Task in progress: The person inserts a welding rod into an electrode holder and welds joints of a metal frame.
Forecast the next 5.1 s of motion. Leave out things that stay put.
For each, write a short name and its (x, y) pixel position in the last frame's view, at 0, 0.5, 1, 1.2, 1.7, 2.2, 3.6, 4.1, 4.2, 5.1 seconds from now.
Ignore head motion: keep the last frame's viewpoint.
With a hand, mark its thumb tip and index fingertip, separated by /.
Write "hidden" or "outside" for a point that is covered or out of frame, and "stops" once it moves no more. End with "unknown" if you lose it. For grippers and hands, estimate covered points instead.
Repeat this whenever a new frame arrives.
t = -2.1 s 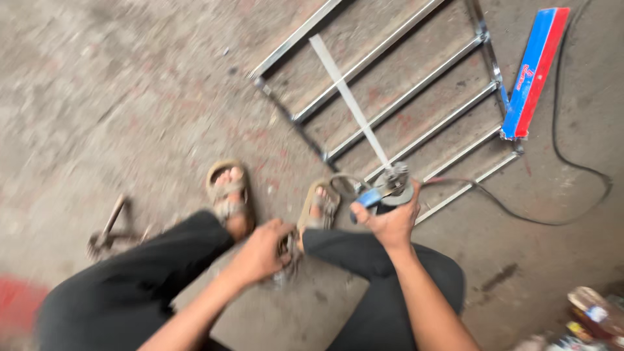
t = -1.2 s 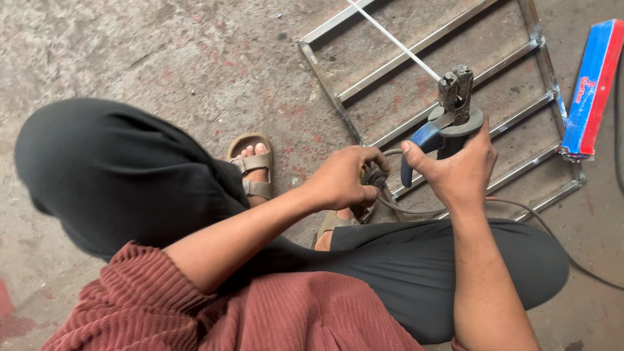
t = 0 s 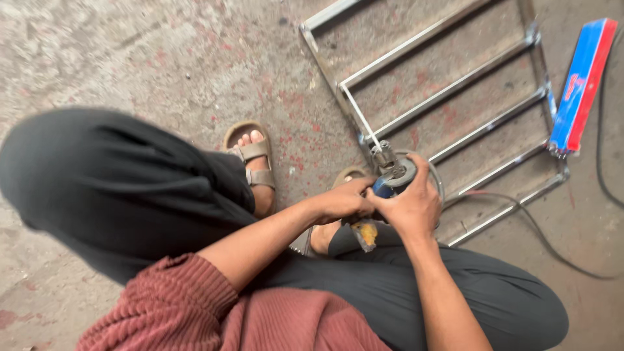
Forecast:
left hand: (373, 209)/(388, 197) (379, 207)/(378, 199) (377, 205)/(374, 200) (376, 205)/(375, 199) (376, 203)/(378, 197) stops

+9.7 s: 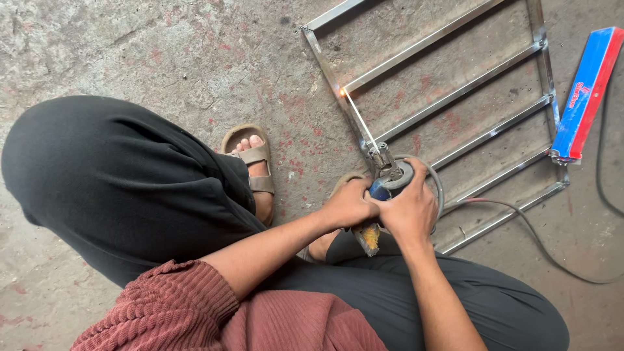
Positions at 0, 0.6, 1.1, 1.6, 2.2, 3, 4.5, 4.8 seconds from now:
electrode holder with welding rod: (393, 176) (389, 177) (392, 175) (390, 172) (389, 175) (389, 171) (436, 237) (430, 249)
small dark welding eye shield with yellow patch: (368, 235) (367, 236) (368, 233) (367, 232) (367, 235) (368, 231) (387, 283) (379, 292)
left hand: (375, 207)/(375, 196) (375, 207)/(375, 195) (376, 206)/(374, 197) (375, 204)/(373, 192) (375, 207)/(376, 197) (373, 203)/(373, 192) (410, 262)/(405, 243) (407, 273)/(400, 255)
right hand: (367, 193)/(411, 157) (366, 192)/(406, 157) (369, 189)/(412, 156) (366, 190)/(407, 154) (363, 193)/(405, 155) (364, 188)/(406, 154) (406, 244)/(453, 223) (404, 257)/(449, 235)

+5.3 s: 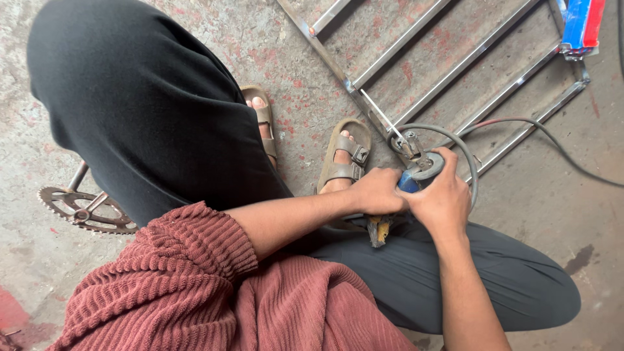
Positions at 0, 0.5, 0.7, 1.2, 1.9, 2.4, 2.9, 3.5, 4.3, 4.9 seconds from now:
electrode holder with welding rod: (421, 167) (415, 162) (416, 161) (414, 160) (420, 162) (414, 157) stops
small dark welding eye shield with yellow patch: (378, 227) (378, 222) (378, 221) (378, 219) (381, 218) stops
left hand: (405, 203)/(396, 187) (402, 196)/(393, 182) (403, 196)/(392, 182) (402, 193)/(390, 180) (404, 189)/(396, 175) (402, 189)/(391, 175) (400, 190)/(391, 178) (401, 187)/(392, 174) stops
right hand: (398, 183)/(438, 149) (395, 179)/(432, 144) (395, 178)/(432, 144) (393, 179)/(431, 143) (394, 176)/(438, 140) (393, 171)/(429, 139) (393, 175)/(429, 139) (393, 171)/(430, 137) stops

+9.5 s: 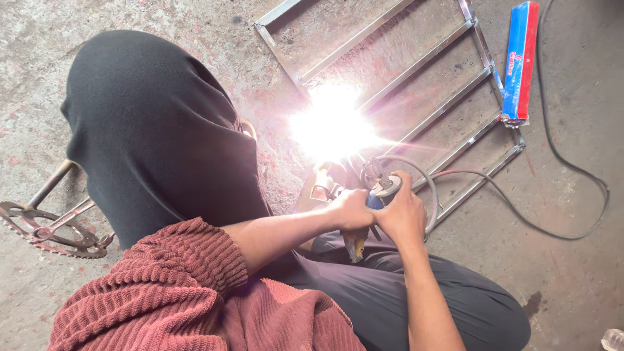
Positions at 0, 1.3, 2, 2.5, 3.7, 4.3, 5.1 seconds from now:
electrode holder with welding rod: (384, 187) (424, 194) (499, 316) (442, 272) (416, 271) (411, 259) (410, 258)
small dark welding eye shield with yellow patch: (355, 244) (369, 265) (374, 321) (380, 289) (367, 301) (372, 294) (371, 292)
left hand: (371, 217)/(363, 209) (382, 240)/(378, 223) (405, 316)/(405, 313) (399, 275)/(405, 265) (389, 284)/(396, 271) (392, 276)/(396, 262) (392, 277)/(396, 264)
right hand: (368, 202)/(397, 173) (390, 207)/(439, 181) (451, 302)/(524, 311) (414, 273)/(460, 265) (398, 273)/(433, 261) (395, 263)/(427, 253) (395, 262)/(427, 250)

